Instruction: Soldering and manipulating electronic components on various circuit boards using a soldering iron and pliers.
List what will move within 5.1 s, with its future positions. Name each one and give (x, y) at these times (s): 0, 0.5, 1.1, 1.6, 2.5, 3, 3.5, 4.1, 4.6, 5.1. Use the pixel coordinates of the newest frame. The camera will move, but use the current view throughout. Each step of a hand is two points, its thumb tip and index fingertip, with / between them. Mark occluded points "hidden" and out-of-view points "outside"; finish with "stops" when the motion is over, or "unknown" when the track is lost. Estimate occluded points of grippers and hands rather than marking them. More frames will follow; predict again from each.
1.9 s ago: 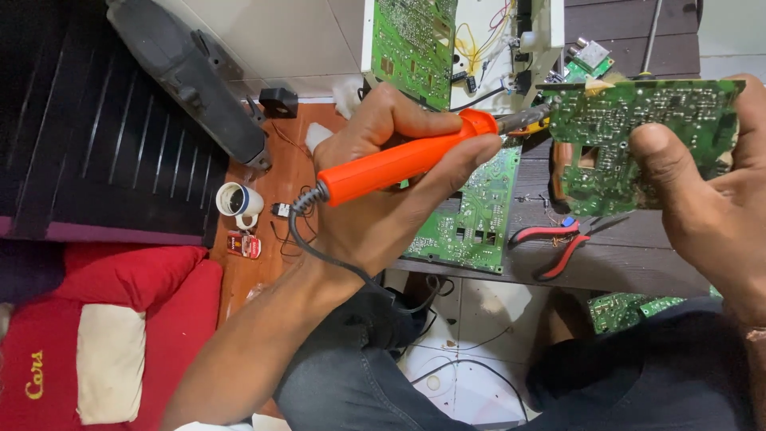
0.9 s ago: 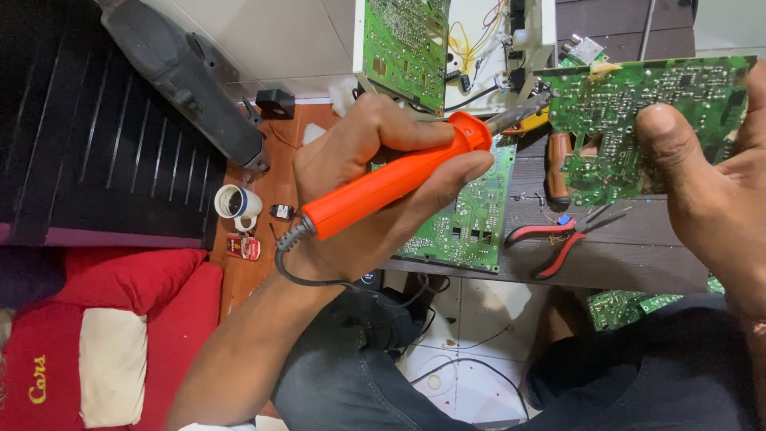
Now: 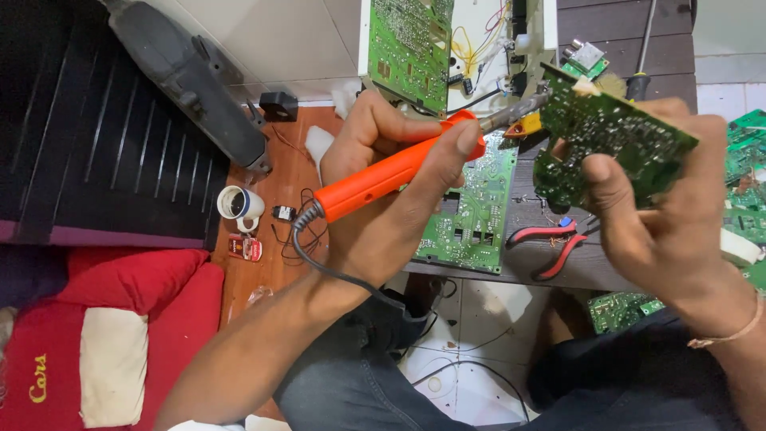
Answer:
orange soldering iron: (425, 156) (415, 140) (426, 159) (434, 175) (439, 174) (435, 172) (446, 193) (447, 186) (445, 165) (425, 146)
broken green and tan circuit board: (610, 144) (619, 134) (625, 135) (634, 140) (653, 122) (647, 125) (649, 119) (648, 120) (648, 127) (644, 133)
left hand: (467, 139)/(438, 144) (444, 115)/(412, 134) (467, 148)/(431, 147) (478, 182)/(443, 161) (483, 172)/(442, 163) (476, 159)/(440, 166) (493, 188)/(444, 188) (493, 183)/(447, 175) (480, 166)/(438, 164) (443, 125)/(413, 139)
right hand: (599, 164)/(639, 124) (611, 141)/(654, 113) (627, 131)/(659, 97) (659, 125)/(676, 87) (674, 142)/(680, 101) (657, 131)/(698, 111) (658, 118)/(720, 73) (659, 127)/(760, 86) (657, 140)/(720, 76) (631, 157)/(662, 111)

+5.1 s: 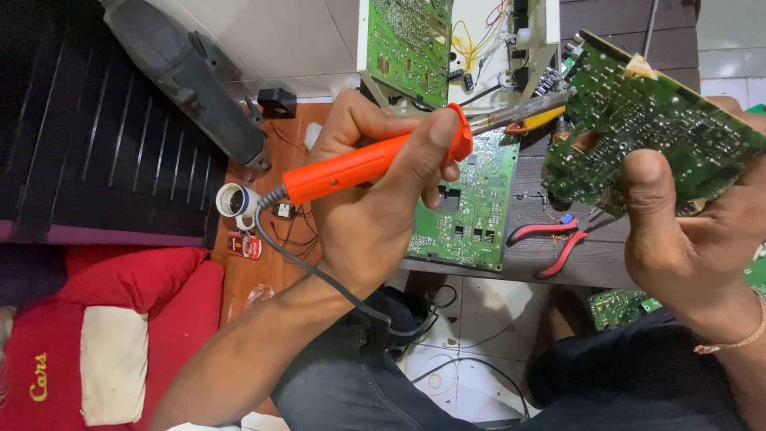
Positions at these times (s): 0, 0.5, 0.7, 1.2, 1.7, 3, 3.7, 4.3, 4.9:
orange soldering iron: (425, 146) (423, 135) (439, 160) (473, 210) (479, 212) (459, 148) (461, 136) (464, 136) (560, 178)
broken green and tan circuit board: (649, 132) (653, 115) (670, 99) (677, 101) (675, 109) (675, 106) (674, 108) (667, 107) (693, 171)
left hand: (443, 124)/(412, 139) (437, 113)/(407, 134) (467, 150)/(433, 153) (518, 210)/(468, 202) (520, 222)/(479, 202) (474, 127)/(444, 152) (453, 100)/(454, 121) (449, 104)/(447, 126) (558, 172)/(550, 161)
right hand: (636, 156)/(667, 109) (659, 126)/(690, 97) (679, 109)/(737, 87) (683, 113)/(711, 134) (683, 126)/(710, 93) (697, 100)/(745, 55) (704, 94)/(721, 46) (694, 93)/(690, 69) (731, 155)/outside

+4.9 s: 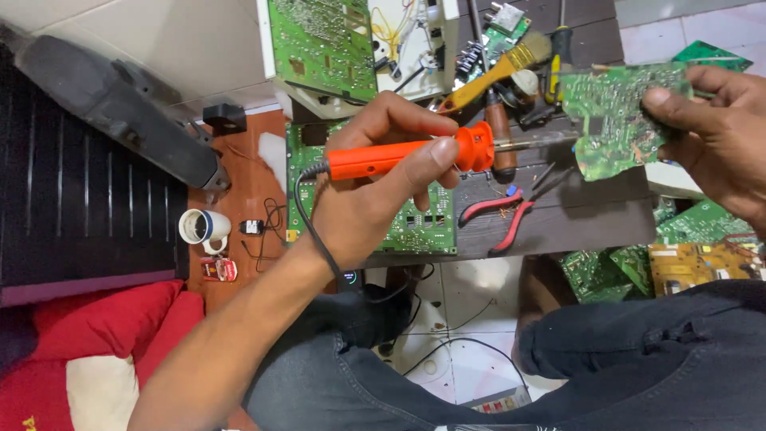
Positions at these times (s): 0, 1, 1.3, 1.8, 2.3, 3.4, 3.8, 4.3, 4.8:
orange soldering iron: (455, 151) (516, 185) (527, 193) (506, 327) (493, 267) (498, 276) stops
broken green and tan circuit board: (622, 117) (683, 97) (693, 93) (715, 104) (680, 134) (674, 126) (681, 108) (696, 91) (672, 90)
left hand: (444, 146)/(445, 135) (492, 229)/(533, 198) (490, 232)/(547, 209) (481, 362)/(493, 353) (474, 304)/(494, 290) (523, 317)/(517, 326) (527, 236)/(487, 200) (516, 215)/(486, 194) (511, 227)/(520, 226)
right hand: (651, 96)/(693, 70) (724, 79)/(742, 75) (733, 78)/(753, 69) (759, 92)/outside (725, 108)/(737, 71) (724, 89)/(704, 44) (733, 65)/(693, 25) (739, 57)/(756, 78) (713, 69)/(693, 59)

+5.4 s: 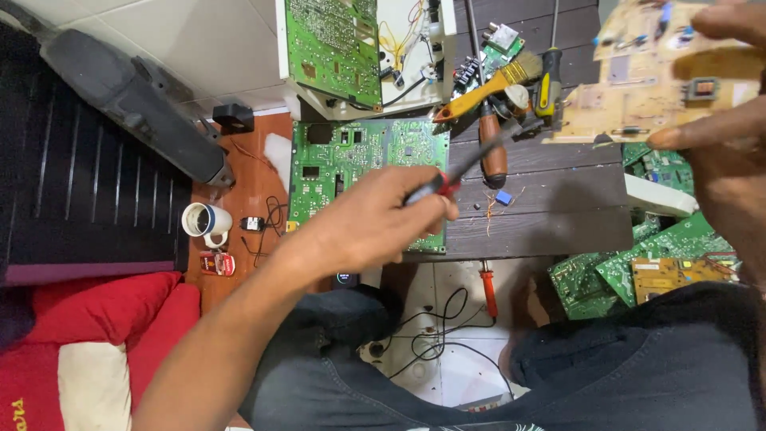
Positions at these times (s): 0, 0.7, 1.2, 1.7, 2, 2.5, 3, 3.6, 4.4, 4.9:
broken green and tan circuit board: (664, 78) (625, 77) (608, 80) (604, 75) (588, 80) (582, 87) (585, 116) (592, 119) (580, 123) (588, 116)
red-handled needle-nose pliers: (445, 183) (451, 161) (437, 153) (440, 153) (440, 166) (433, 173) (439, 150) (448, 159) (444, 174) (445, 156)
left hand: (449, 201)/(442, 224) (442, 177)/(425, 179) (398, 160)/(409, 168) (392, 171)/(416, 169) (411, 181)/(418, 186) (440, 187)/(420, 188) (442, 168)/(426, 165) (410, 179)/(424, 174) (441, 188)/(426, 188) (404, 170)/(423, 164)
right hand: (664, 122)/(661, 138) (612, 140)/(582, 169) (600, 148)/(572, 165) (612, 145)/(568, 156) (621, 142)/(558, 160) (590, 124)/(561, 159) (561, 180)/(519, 101) (548, 154)/(546, 146) (557, 170)/(546, 154) (550, 156)/(555, 146)

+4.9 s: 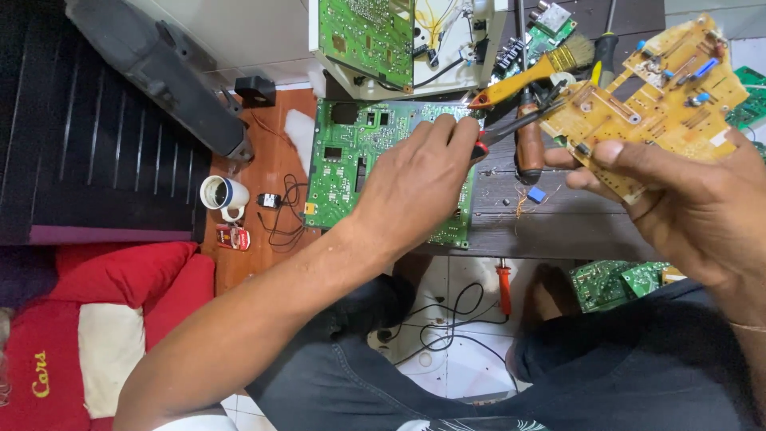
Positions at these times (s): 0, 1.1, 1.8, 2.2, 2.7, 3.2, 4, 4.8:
broken green and tan circuit board: (649, 110) (627, 136) (623, 138) (617, 140) (635, 117) (645, 114) (621, 130) (627, 123)
red-handled needle-nose pliers: (480, 144) (472, 172) (470, 178) (469, 179) (470, 149) (472, 141) (469, 164) (458, 163)
left hand: (433, 156)/(455, 151) (456, 186)/(460, 183) (462, 192)/(460, 187) (470, 192)/(466, 193) (456, 167)/(456, 152) (430, 142)/(447, 143) (446, 188)/(461, 165) (450, 177)/(442, 175)
right hand: (598, 152)/(605, 141) (582, 171)/(633, 160) (577, 180)/(619, 146) (572, 179)/(598, 154) (582, 154)/(594, 138) (600, 142)/(663, 139) (575, 162)/(607, 131) (605, 186)/(597, 159)

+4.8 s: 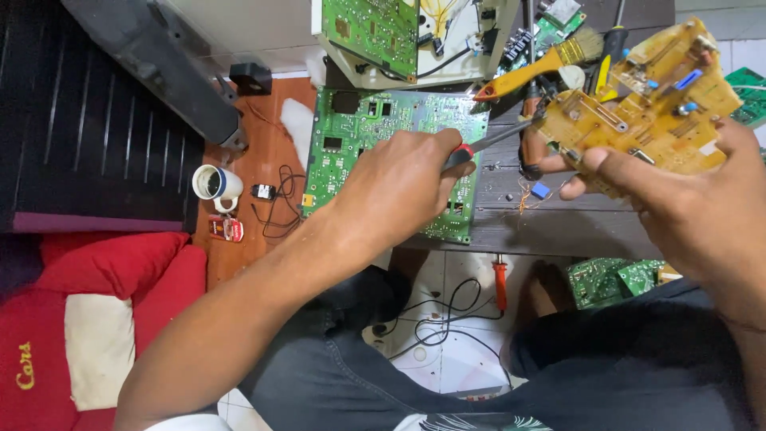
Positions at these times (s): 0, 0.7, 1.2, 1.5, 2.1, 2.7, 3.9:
broken green and tan circuit board: (640, 115) (630, 127) (623, 132) (619, 137) (617, 136) (653, 94) (652, 95)
red-handled needle-nose pliers: (464, 152) (472, 148) (469, 159) (470, 164) (459, 189) (478, 173) (483, 124)
left hand: (456, 166)/(446, 164) (462, 168)/(446, 157) (469, 178)/(469, 181) (484, 184)/(449, 209) (491, 228)/(445, 227) (487, 191)/(468, 200) (446, 149)/(463, 138)
right hand: (614, 179)/(607, 151) (603, 157)/(611, 172) (571, 165)/(593, 141) (569, 166)/(591, 149) (584, 178)/(646, 135) (614, 141)/(633, 116) (613, 122)/(675, 100)

